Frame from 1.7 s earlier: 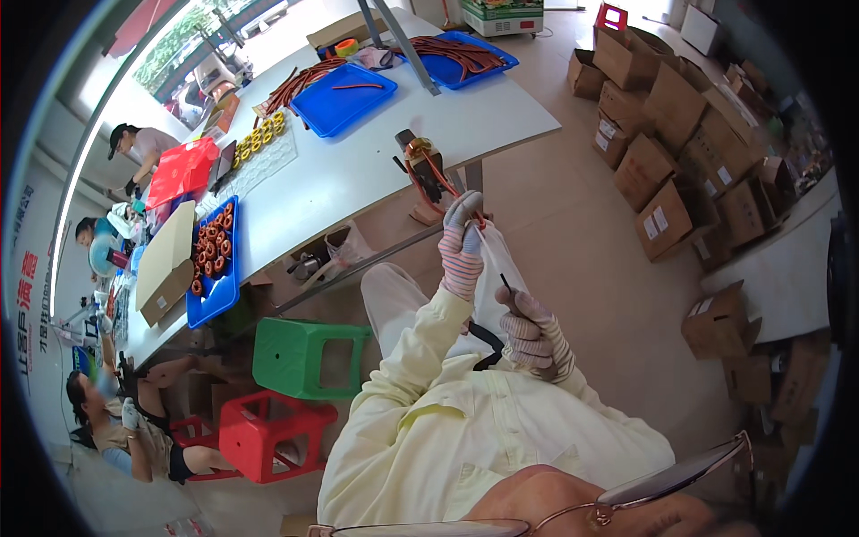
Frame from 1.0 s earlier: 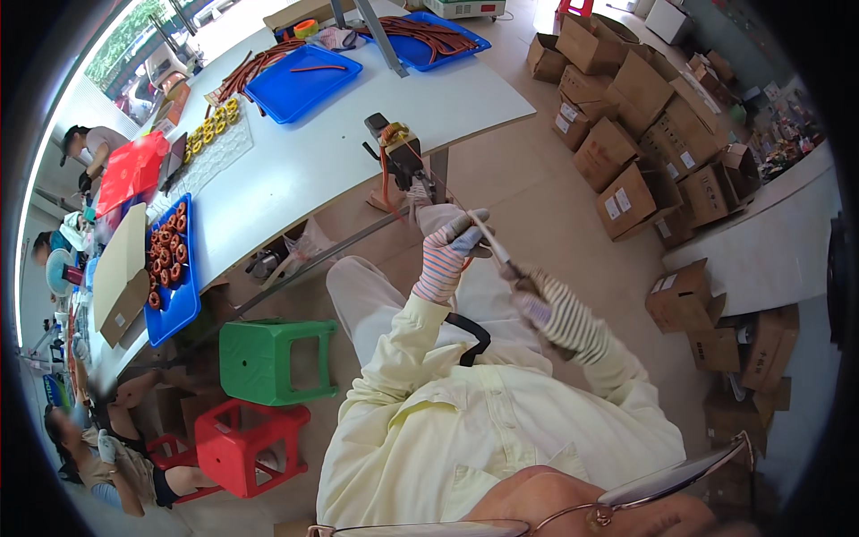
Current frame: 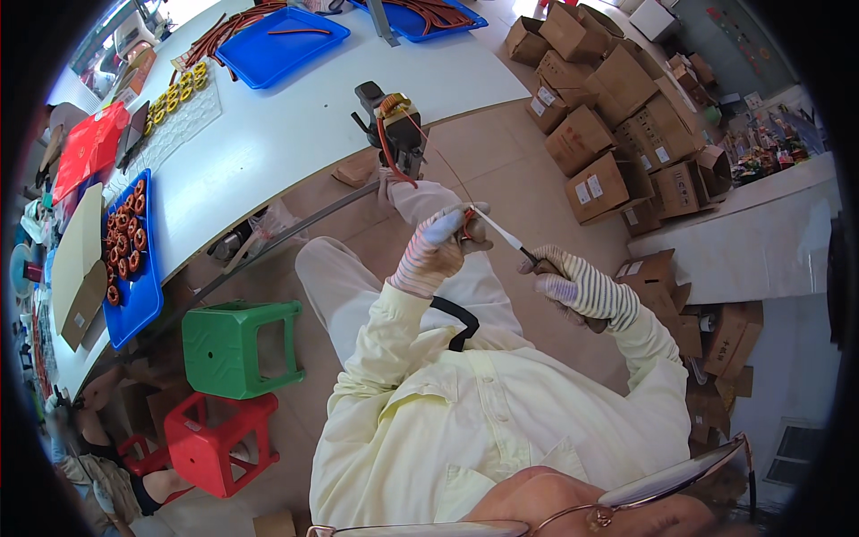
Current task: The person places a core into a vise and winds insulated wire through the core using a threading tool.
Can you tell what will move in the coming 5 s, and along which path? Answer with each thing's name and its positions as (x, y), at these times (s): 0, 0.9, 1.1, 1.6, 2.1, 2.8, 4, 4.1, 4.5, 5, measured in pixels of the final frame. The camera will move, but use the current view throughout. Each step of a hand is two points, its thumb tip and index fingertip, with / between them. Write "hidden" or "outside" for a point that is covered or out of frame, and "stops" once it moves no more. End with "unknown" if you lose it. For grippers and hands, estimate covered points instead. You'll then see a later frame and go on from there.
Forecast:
hook threading tool with white shaft and brown handle: (529, 255) (498, 273) (499, 269) (522, 259) (512, 267) (503, 275) (513, 243) (511, 245) (518, 258) (517, 262)
copper wire with orange sleeved ends: (468, 204) (402, 222) (450, 211) (466, 210) (409, 213) (457, 214) (454, 216) (454, 216) (417, 249) (472, 232)
left hand: (458, 215)/(480, 208) (454, 218)/(455, 198) (448, 217)/(457, 219) (458, 214)/(474, 221) (462, 215)/(467, 200) (460, 230)/(458, 220) (457, 227)/(457, 221) (457, 225)/(455, 217) (470, 243)/(463, 228) (474, 241)/(476, 235)
right hand: (539, 283)/(528, 270) (513, 295)/(493, 293) (507, 293)/(494, 281) (533, 283)/(518, 276) (532, 287)/(510, 290) (519, 296)/(502, 295) (544, 261)/(527, 233) (540, 267)/(525, 236) (534, 282)/(527, 253) (533, 285)/(528, 263)

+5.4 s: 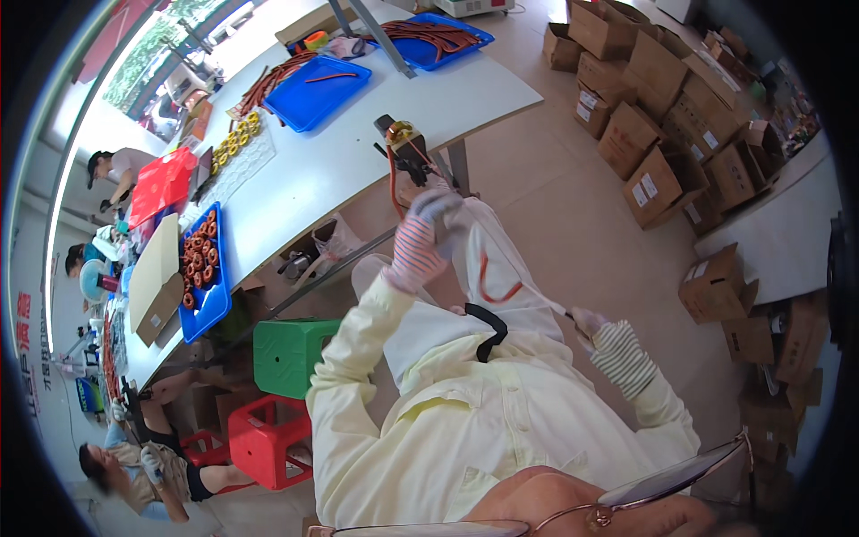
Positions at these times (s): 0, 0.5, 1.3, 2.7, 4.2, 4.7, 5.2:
hook threading tool with white shaft and brown handle: (569, 315) (649, 161) (424, 170) (507, 265) (480, 225) (463, 213) (475, 228)
copper wire with orange sleeved ends: (483, 268) (609, 123) (446, 102) (421, 165) (431, 98) (408, 93) (493, 95)
left hand: (465, 233)/(464, 204) (424, 121)/(442, 105) (396, 105)/(399, 103) (384, 129)/(389, 108) (392, 80)/(402, 72) (386, 115)/(390, 96) (396, 91)/(415, 78)
right hand: (574, 322)/(566, 299) (639, 169)/(653, 146) (438, 166)/(424, 183) (524, 267)/(506, 273) (487, 244)/(476, 234) (488, 226)/(467, 228) (484, 242)/(473, 234)

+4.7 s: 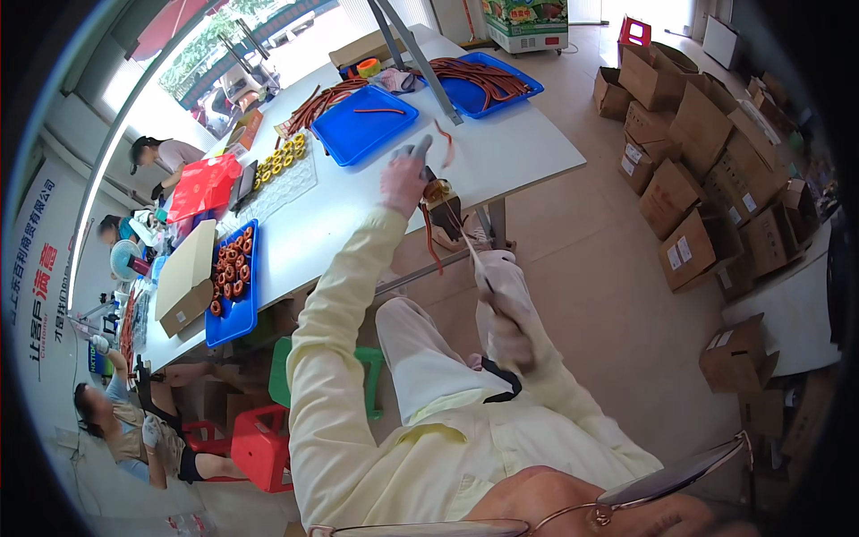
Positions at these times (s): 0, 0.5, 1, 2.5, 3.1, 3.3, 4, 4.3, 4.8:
hook threading tool with white shaft and brown handle: (486, 286) (498, 298) (482, 286) (551, 319) (481, 283) (540, 336) (447, 225) (483, 280) (533, 334)
copper wire with orange sleeved ends: (448, 145) (534, 156) (477, 157) (513, 194) (459, 226) (485, 246) (471, 187) (468, 197) (472, 255)
left hand: (425, 166)/(430, 146) (436, 143)/(456, 131) (415, 170)/(416, 155) (452, 179)/(474, 175) (413, 177)/(415, 166) (431, 207)/(453, 195) (418, 169)/(420, 165) (412, 188)/(424, 168) (439, 235)/(465, 214)
right hand: (509, 302)/(488, 302) (504, 315)/(495, 303) (506, 299)/(483, 301) (552, 345)/(545, 327) (496, 286)/(474, 288) (552, 347)/(528, 341) (464, 229)/(442, 233) (509, 289)/(499, 293) (552, 349)/(527, 343)

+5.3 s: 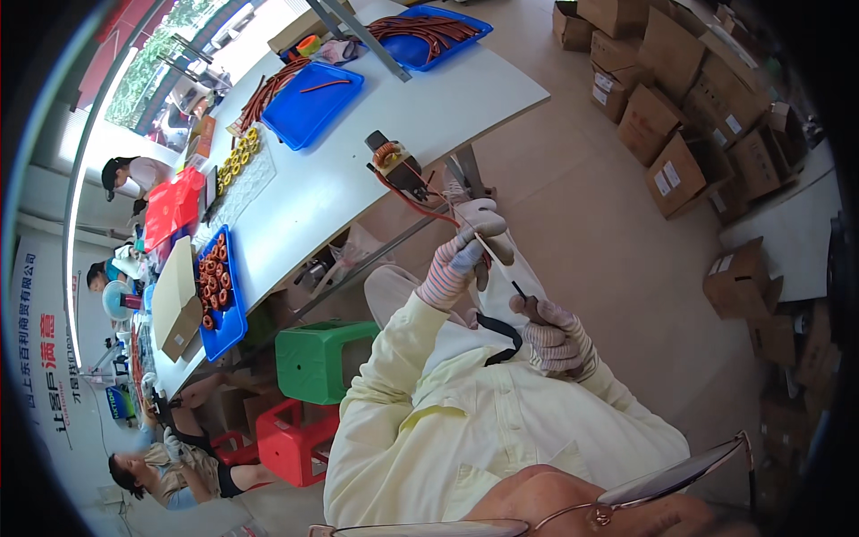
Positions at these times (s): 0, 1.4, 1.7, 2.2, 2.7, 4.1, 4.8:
hook threading tool with white shaft and brown handle: (519, 291) (509, 280) (505, 293) (497, 306) (522, 292) (524, 297) (523, 306)
copper wire with orange sleeved ends: (444, 215) (463, 235) (467, 247) (410, 249) (463, 290) (479, 288) (470, 317)
left hand: (481, 249)/(494, 232) (463, 255)/(471, 246) (467, 254)/(471, 244) (456, 242)/(458, 233) (453, 247)/(469, 258) (463, 257)/(477, 256) (472, 269)/(485, 257)
right hand: (545, 300)/(515, 304) (522, 307)/(511, 272) (514, 326)/(508, 296) (501, 340)/(496, 315) (528, 324)/(521, 291) (527, 331)/(520, 296) (525, 338)/(518, 309)

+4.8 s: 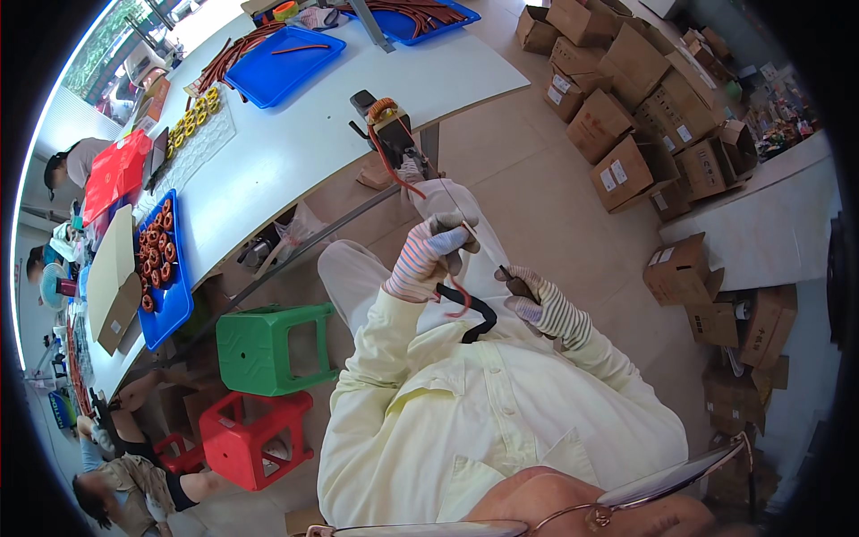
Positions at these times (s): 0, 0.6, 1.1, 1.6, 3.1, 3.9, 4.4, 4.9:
hook threading tool with white shaft and brown handle: (506, 273) (530, 307) (602, 232) (416, 101) (433, 181) (412, 171) (501, 255) (434, 194)
copper wire with orange sleeved ends: (456, 282) (474, 271) (529, 239) (480, 92) (399, 105) (439, 55) (402, 163) (476, 72)
left hand: (461, 232)/(470, 222) (416, 181)/(431, 150) (435, 133)/(448, 123) (413, 41)/(417, 47) (325, 91)/(318, 91) (377, 68)/(382, 69) (377, 129)/(400, 113) (395, 66)/(406, 66)
right hand: (509, 304)/(500, 275) (531, 339)/(524, 306) (602, 238)/(603, 222) (406, 129)/(416, 114) (450, 195)/(444, 209) (426, 175)/(404, 190) (518, 262)/(518, 274) (444, 207)/(427, 217)

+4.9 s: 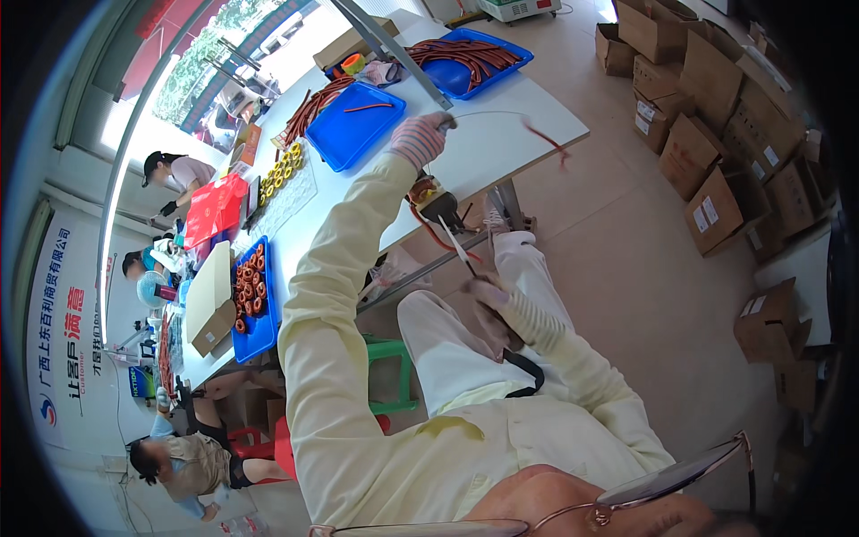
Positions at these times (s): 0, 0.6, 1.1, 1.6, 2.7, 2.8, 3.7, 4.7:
hook threading tool with white shaft and brown handle: (472, 271) (521, 332) (563, 293) (459, 246) (440, 222) (437, 217) (556, 320) (529, 346)
copper wire with orange sleeved ends: (526, 125) (455, 243) (513, 217) (510, 146) (417, 155) (416, 156) (479, 252) (504, 326)
left hand: (443, 130)/(455, 127) (420, 195)/(431, 178) (488, 202)/(499, 195) (467, 132)/(473, 136) (390, 159)/(389, 162) (391, 160)/(388, 164) (449, 220)/(469, 209) (487, 293)/(510, 283)
right hand: (478, 287)/(468, 292) (544, 335)/(537, 355) (561, 321)/(561, 296) (470, 255)/(455, 272) (454, 212)/(436, 220) (444, 204)/(428, 210) (577, 321)/(551, 331) (552, 349)/(525, 359)

